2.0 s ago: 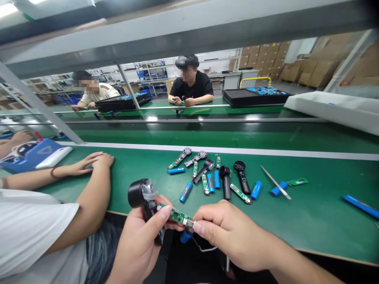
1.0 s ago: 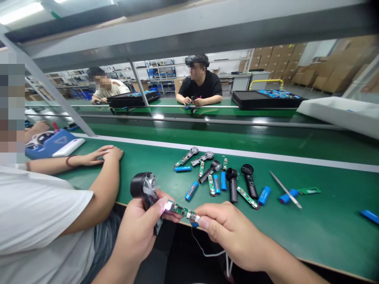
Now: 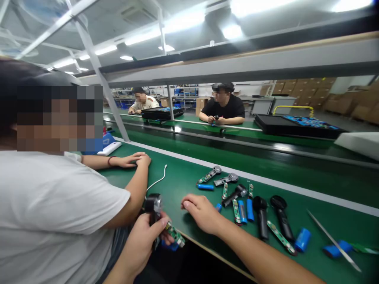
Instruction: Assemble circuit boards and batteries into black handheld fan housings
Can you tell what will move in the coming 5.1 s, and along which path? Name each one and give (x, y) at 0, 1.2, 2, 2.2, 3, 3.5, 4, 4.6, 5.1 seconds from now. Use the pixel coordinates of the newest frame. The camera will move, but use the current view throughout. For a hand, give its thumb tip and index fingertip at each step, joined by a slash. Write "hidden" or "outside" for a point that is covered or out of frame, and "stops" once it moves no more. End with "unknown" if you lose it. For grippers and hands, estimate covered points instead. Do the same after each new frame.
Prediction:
black handheld fan with wired circuit board and battery: (155, 219) (266, 188) (268, 187) (268, 187) (268, 187) (267, 187) (267, 187) (269, 187) (255, 198)
left hand: (173, 214)/(168, 222) (282, 183)/(268, 188) (284, 181)/(271, 187) (284, 182)/(271, 188) (282, 180)/(272, 188) (282, 181)/(272, 188) (283, 182)/(273, 188) (286, 190)/(275, 190) unknown
right hand: (181, 209)/(178, 216) (278, 187)/(280, 200) (281, 188)/(278, 200) (282, 188)/(280, 201) (282, 189)/(280, 201) (282, 190)/(279, 203) (282, 190)/(280, 204) (284, 194)/(282, 205) (278, 216)/(284, 231)

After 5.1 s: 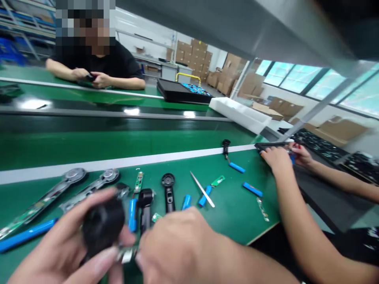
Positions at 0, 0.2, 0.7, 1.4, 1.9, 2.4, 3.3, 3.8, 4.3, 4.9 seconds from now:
black handheld fan with wired circuit board and battery: (102, 248) (119, 280) outside outside outside outside stops
slim metal file: (203, 189) (203, 189) (205, 192) outside outside outside (143, 241) outside (132, 245) (150, 269)
right hand: (139, 258)/(152, 267) outside (211, 205)/(210, 197) (188, 283)/outside outside outside (121, 263)/(120, 280) outside (113, 273)/outside outside

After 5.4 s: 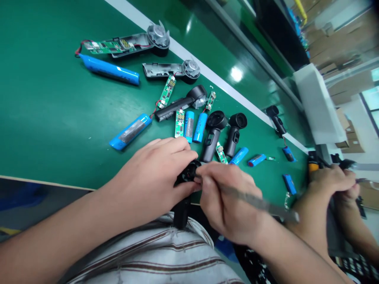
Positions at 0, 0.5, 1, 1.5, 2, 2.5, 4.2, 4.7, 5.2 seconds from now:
black handheld fan with wired circuit board and battery: (185, 189) (185, 189) (186, 188) (190, 177) (249, 109) (261, 100) (290, 129) hidden hidden
slim metal file: (246, 197) (305, 161) (260, 155) (253, 153) stops
left hand: (193, 179)/(191, 176) (196, 182)/(194, 167) (195, 180)/(193, 167) (183, 179)/(195, 149) (295, 102)/(267, 77) (310, 92)/(270, 99) (342, 136)/(315, 120) unknown
right hand: (207, 182)/(196, 195) (278, 154)/(267, 162) (260, 171)/(262, 157) (214, 183)/(207, 175) (261, 126)/(252, 138) (279, 108)/(266, 122) (289, 142)/(258, 134) unknown

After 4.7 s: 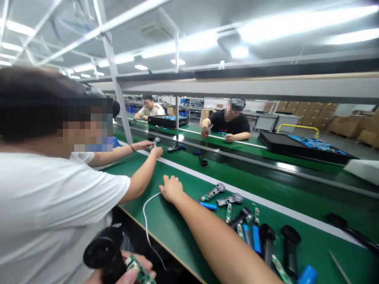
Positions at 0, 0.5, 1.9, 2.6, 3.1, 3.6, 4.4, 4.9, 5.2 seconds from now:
black handheld fan with wired circuit board and battery: hidden hidden (213, 230) (208, 228) (188, 227) (168, 226) (282, 212) (286, 218) (284, 217)
white USB cable: (145, 221) (210, 272) outside outside (234, 235) (224, 187) stops
right hand: (161, 187)/(164, 180) (185, 227)/(182, 239) (251, 278)/outside (240, 279)/outside outside (197, 258)/(187, 248) (299, 219)/(293, 234) unknown

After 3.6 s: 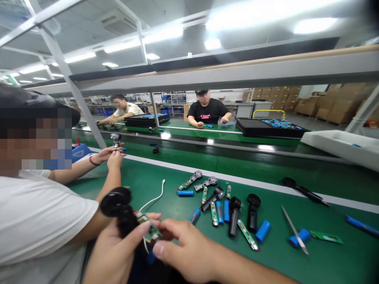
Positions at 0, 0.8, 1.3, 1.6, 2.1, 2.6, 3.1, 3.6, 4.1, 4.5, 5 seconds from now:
black handheld fan with wired circuit board and battery: (126, 220) (239, 185) (242, 190) (243, 190) (247, 189) stops
left hand: (162, 221)/(157, 215) (249, 178)/(241, 188) (249, 188)/(246, 192) (252, 189)/(251, 193) (260, 189)/(254, 197) stops
right hand: (157, 241)/(150, 236) (250, 187)/(250, 201) unknown

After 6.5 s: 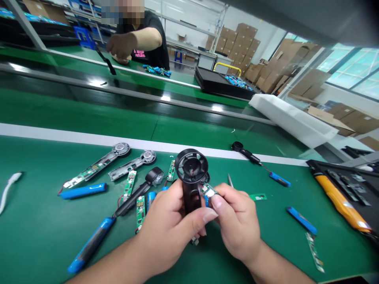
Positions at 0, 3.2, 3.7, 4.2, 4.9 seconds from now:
black handheld fan with wired circuit board and battery: (192, 194) hidden (175, 188) (179, 188) (177, 193)
left hand: (217, 209)/(205, 205) (196, 188)/(211, 180) (193, 179)/(193, 180) (198, 183)/(196, 178) (188, 194)/(190, 178)

